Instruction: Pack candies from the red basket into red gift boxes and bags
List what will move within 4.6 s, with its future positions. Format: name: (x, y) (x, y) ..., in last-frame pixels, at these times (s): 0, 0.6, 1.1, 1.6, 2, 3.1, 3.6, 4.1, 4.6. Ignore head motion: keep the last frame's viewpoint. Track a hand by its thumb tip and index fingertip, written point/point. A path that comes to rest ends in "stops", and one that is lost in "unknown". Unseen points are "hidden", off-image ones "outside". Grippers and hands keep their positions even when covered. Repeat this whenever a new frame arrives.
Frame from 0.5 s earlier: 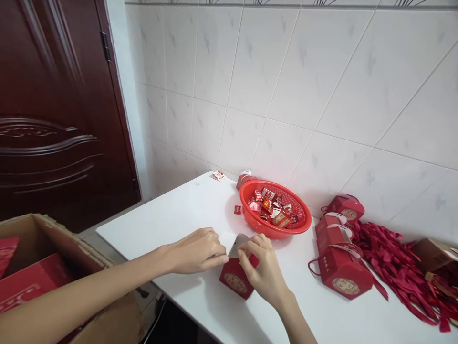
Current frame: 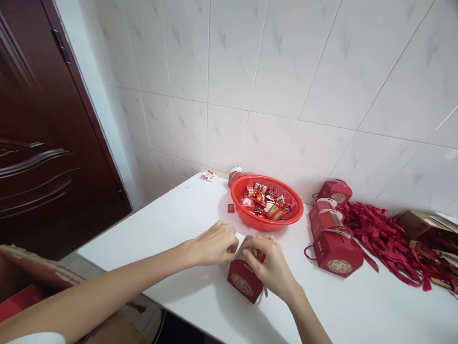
red gift box with white interior: (246, 274) (253, 267) (255, 249) (254, 247) (254, 245) (254, 249) stops
left hand: (233, 254)/(229, 260) (248, 285)/(259, 242) (249, 265)/(254, 224) (246, 267)/(248, 219) (245, 263)/(247, 218) (256, 220)/(262, 205) (255, 215)/(257, 215) (268, 200)/(262, 205) (267, 202)/(259, 206)
right hand: (245, 250)/(242, 257) (248, 293)/(257, 247) (260, 265)/(272, 237) (258, 261)/(271, 235) (258, 260)/(273, 235) (291, 255)/(290, 241) (288, 252)/(288, 241) stops

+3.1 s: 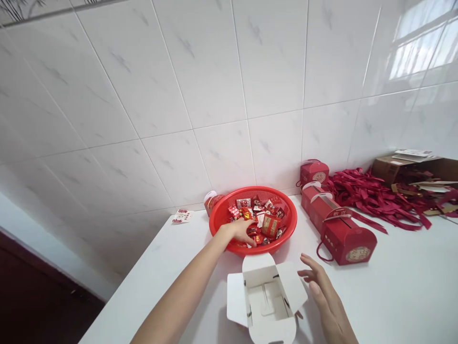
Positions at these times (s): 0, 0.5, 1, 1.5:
left hand: (255, 249)/(255, 224) (252, 242)/(254, 238) (257, 218)/(254, 227) (257, 224)/(251, 231)

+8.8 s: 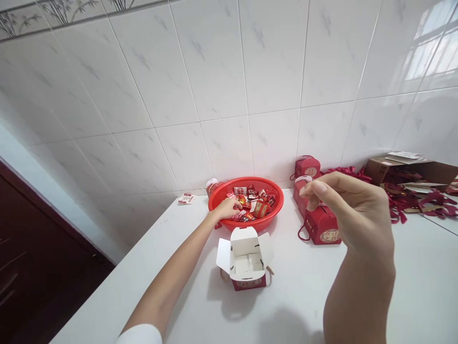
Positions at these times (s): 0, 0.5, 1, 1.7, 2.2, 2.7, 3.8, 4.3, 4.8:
left hand: (238, 211)/(243, 212) (238, 210)/(243, 213) (239, 214)/(243, 216) (242, 228)/(251, 218) (243, 228)/(255, 218) (247, 227)/(253, 222) (247, 205)/(245, 198) (246, 210)/(243, 200) (245, 208)/(241, 199)
right hand: (311, 182)/(307, 195) (327, 188)/(319, 196) (338, 190)/(331, 201) (265, 183)/(269, 193) (253, 202)/(255, 204) (251, 204)/(250, 205) (252, 197)/(251, 195) (252, 197)/(251, 195) (249, 204)/(250, 199)

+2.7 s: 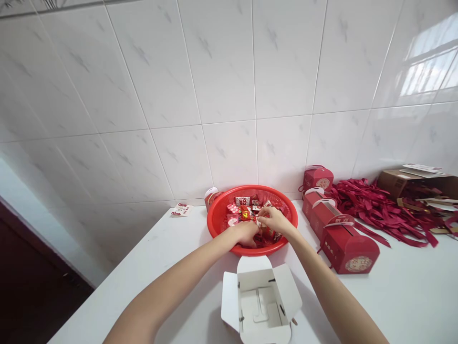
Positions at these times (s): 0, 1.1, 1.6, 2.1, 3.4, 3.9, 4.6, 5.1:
left hand: (254, 248)/(260, 241) (253, 219)/(250, 210) (252, 225)/(247, 213) (251, 224)/(245, 212) (249, 225)/(244, 213) (250, 224)/(244, 216) (246, 211)/(246, 213) (245, 200)/(244, 208)
right hand: (259, 220)/(258, 220) (261, 211)/(259, 209) (261, 212)/(260, 210) (258, 220)/(258, 213) (261, 221)/(258, 216) (267, 217)/(262, 210) (267, 212)/(264, 208) (269, 211)/(266, 206)

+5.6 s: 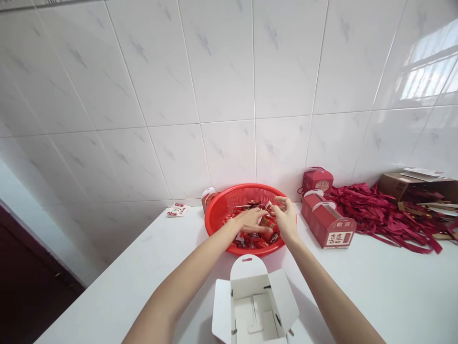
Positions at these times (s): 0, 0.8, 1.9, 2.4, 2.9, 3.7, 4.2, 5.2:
bunch of red and yellow candy packets: (267, 227) (263, 200) (274, 205) stops
left hand: (269, 232)/(269, 217) (256, 202)/(257, 203) (268, 241)/(274, 228) (264, 234)/(259, 235) (255, 213)/(254, 220) (244, 216)/(244, 207) (247, 217)/(248, 206) (249, 220)/(247, 218)

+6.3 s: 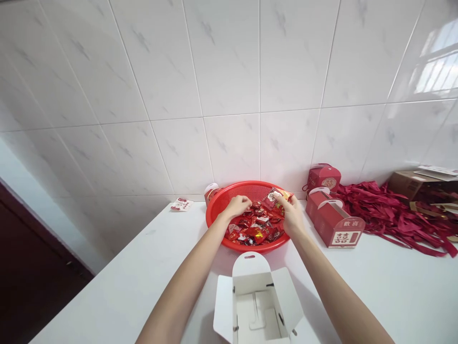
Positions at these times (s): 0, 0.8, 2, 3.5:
bunch of red and yellow candy packets: (276, 200) (274, 203) (274, 202) (258, 231)
left hand: (252, 206)/(253, 210) (255, 211)/(249, 211) (250, 231)/(251, 225) (235, 243)/(231, 249)
right hand: (274, 192)/(277, 192) (274, 194)/(277, 192) (274, 195)/(277, 193) (258, 235)/(257, 219)

